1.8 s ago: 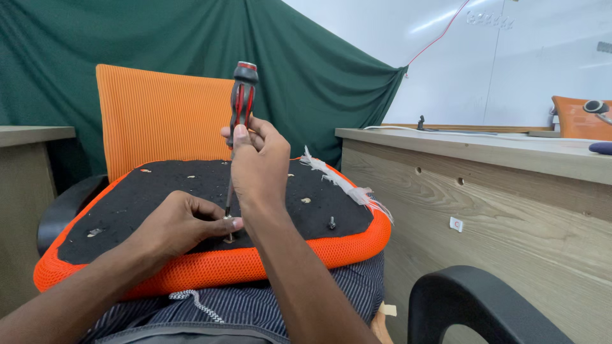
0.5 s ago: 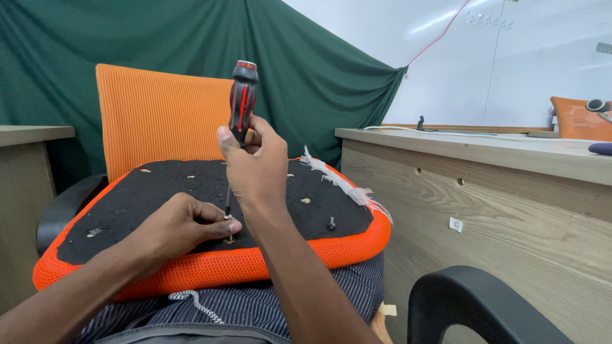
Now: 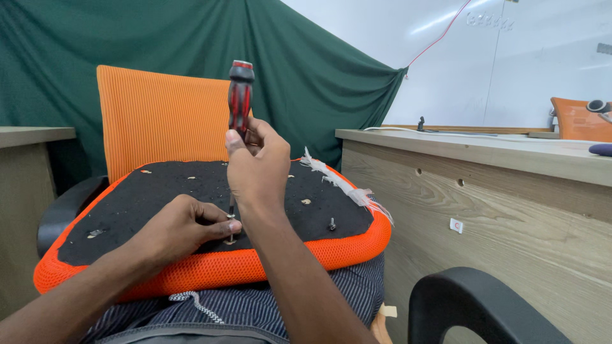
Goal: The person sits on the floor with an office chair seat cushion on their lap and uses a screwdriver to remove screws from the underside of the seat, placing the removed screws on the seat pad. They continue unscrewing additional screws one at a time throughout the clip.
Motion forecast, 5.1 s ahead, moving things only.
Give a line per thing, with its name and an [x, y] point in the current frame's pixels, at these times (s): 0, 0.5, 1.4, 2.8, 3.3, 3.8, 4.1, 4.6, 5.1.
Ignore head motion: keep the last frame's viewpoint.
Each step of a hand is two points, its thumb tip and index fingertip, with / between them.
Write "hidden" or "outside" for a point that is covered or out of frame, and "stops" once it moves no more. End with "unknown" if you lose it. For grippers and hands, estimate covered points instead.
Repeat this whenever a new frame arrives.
red and black screwdriver: [238, 124] [235, 124] [240, 126] [299, 110] [313, 152] [314, 153] [317, 153] [327, 162] [193, 166]
long silver screw: [231, 228] [232, 230] [232, 229] [224, 213] hidden hidden hidden [314, 213] [314, 213]
left hand: [241, 225]/[238, 234] [239, 224]/[235, 236] [242, 221]/[235, 237] [237, 206]/[233, 213] [265, 217]/[265, 211] [284, 216]/[282, 210] [293, 217]/[288, 213] [192, 194]/[189, 193] [78, 236]/[73, 221]
right hand: [232, 130]/[231, 119] [238, 128]/[230, 123] [228, 129]/[235, 128] [289, 105]/[294, 103] [294, 149]/[309, 143] [298, 149]/[310, 145] [301, 146]/[314, 147] [319, 149]/[326, 155] [174, 151]/[190, 162]

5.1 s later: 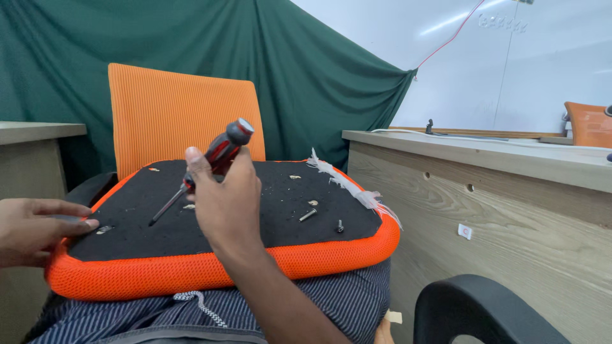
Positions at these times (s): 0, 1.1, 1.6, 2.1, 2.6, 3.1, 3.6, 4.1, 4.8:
red and black screwdriver: [208, 164] [163, 162] [140, 149] [131, 147] [128, 144] [127, 146] [118, 148] [119, 146] [122, 146]
orange and black seat cushion: [228, 214] [245, 219] stops
dark screw: [107, 227] [107, 227] [126, 240] stops
left hand: [96, 231]/[92, 216] [104, 243]/[113, 238] [128, 223]/[135, 212] [126, 221]/[138, 217] [121, 218]/[131, 214] [116, 221]/[128, 220] [114, 217]/[129, 216] [115, 220]/[129, 219] [123, 228]/[126, 219]
right hand: [190, 150]/[205, 161] [129, 147]/[157, 161] [98, 136]/[144, 153] [86, 136]/[131, 161] [82, 132]/[126, 156] [79, 135]/[125, 158] [70, 141]/[125, 162] [71, 141]/[126, 164] [101, 134]/[108, 149]

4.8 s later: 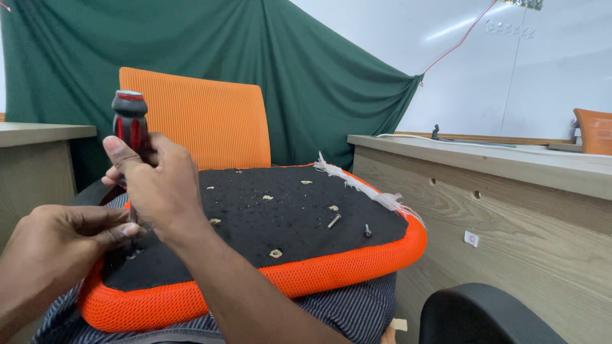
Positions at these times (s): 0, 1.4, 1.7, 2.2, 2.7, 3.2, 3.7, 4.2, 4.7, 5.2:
red and black screwdriver: [131, 153] [134, 150] [136, 160] [138, 157] [143, 157] [143, 159] [152, 157] [150, 158] [160, 155] [154, 152]
left hand: [129, 233]/[132, 224] [134, 222]/[150, 224] [132, 227]/[147, 229] [133, 225]/[146, 234] [138, 230]/[148, 232] [134, 218]/[143, 217] [181, 216]/[210, 257] [240, 220]/[259, 245] [214, 228]/[233, 231] [140, 174]/[140, 162]
right hand: [110, 141]/[117, 155] [109, 117]/[126, 130] [135, 123]/[132, 125] [136, 134]/[133, 132] [136, 152]/[140, 145] [127, 151]/[132, 156] [132, 151]/[145, 160] [135, 151]/[145, 153] [146, 146]/[151, 151] [149, 145]/[152, 147]

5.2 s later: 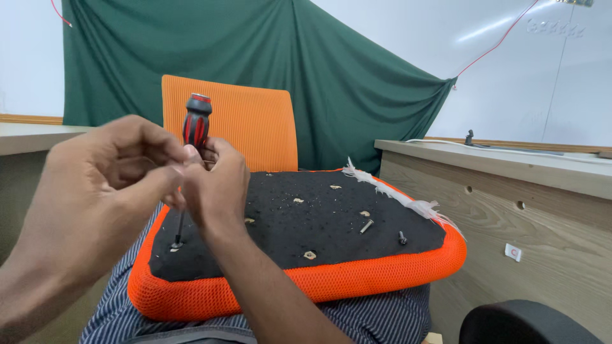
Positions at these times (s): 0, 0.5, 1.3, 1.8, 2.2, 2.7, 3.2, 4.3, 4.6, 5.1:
red and black screwdriver: [191, 154] [191, 156] [180, 153] [185, 157] [174, 157] [191, 159] [185, 155] [189, 157] stops
left hand: [181, 175]/[181, 163] [179, 219]/[192, 219] [172, 216]/[178, 215] [179, 220]/[193, 217] [174, 223]/[176, 224] [174, 223]/[178, 218] [172, 219]/[172, 213] [174, 216]/[180, 207] [174, 209]/[187, 206] [173, 212]/[183, 209]
right hand: [188, 147]/[189, 149] [196, 153]/[188, 158] [181, 153]/[174, 167] [169, 164]/[181, 158] [159, 166]/[164, 169] [172, 160]/[181, 160] [169, 162]/[175, 165] [171, 160]/[180, 157] [178, 163]/[179, 169] [175, 161]/[173, 170]

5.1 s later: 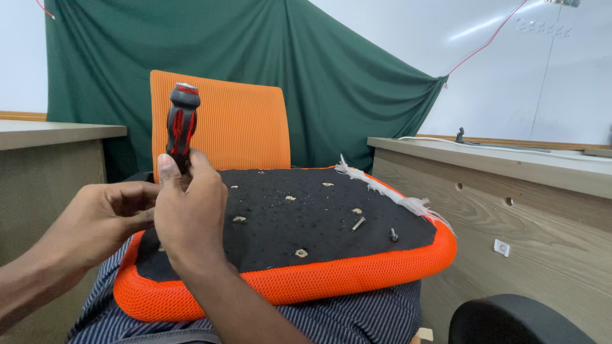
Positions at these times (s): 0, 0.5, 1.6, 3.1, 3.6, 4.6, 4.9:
red and black screwdriver: [178, 151] [161, 149] [163, 148] [172, 149] [169, 148] [185, 156] [191, 156]
right hand: [163, 157]/[161, 166] [148, 160]/[157, 161] [149, 158]/[160, 147] [157, 151]/[161, 147] [151, 152]/[159, 148] [168, 158]/[172, 161] [173, 155]/[177, 162]

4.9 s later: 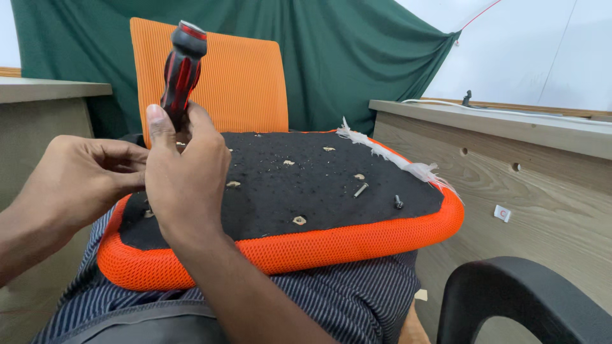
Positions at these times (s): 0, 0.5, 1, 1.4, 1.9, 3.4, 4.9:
red and black screwdriver: [174, 109] [145, 106] [135, 106] [137, 107] [150, 108] [166, 107] [163, 108]
left hand: [154, 173]/[155, 172] [142, 174]/[150, 171] [133, 180]/[140, 175] [133, 181]/[147, 174] [146, 180]/[152, 179] [151, 202]/[159, 192] [148, 211]/[154, 197]
right hand: [153, 107]/[159, 116] [127, 110]/[146, 108] [153, 119]/[145, 102] [119, 116]/[139, 100] [142, 116]/[146, 112] [158, 118]/[156, 112] [144, 111]/[157, 104]

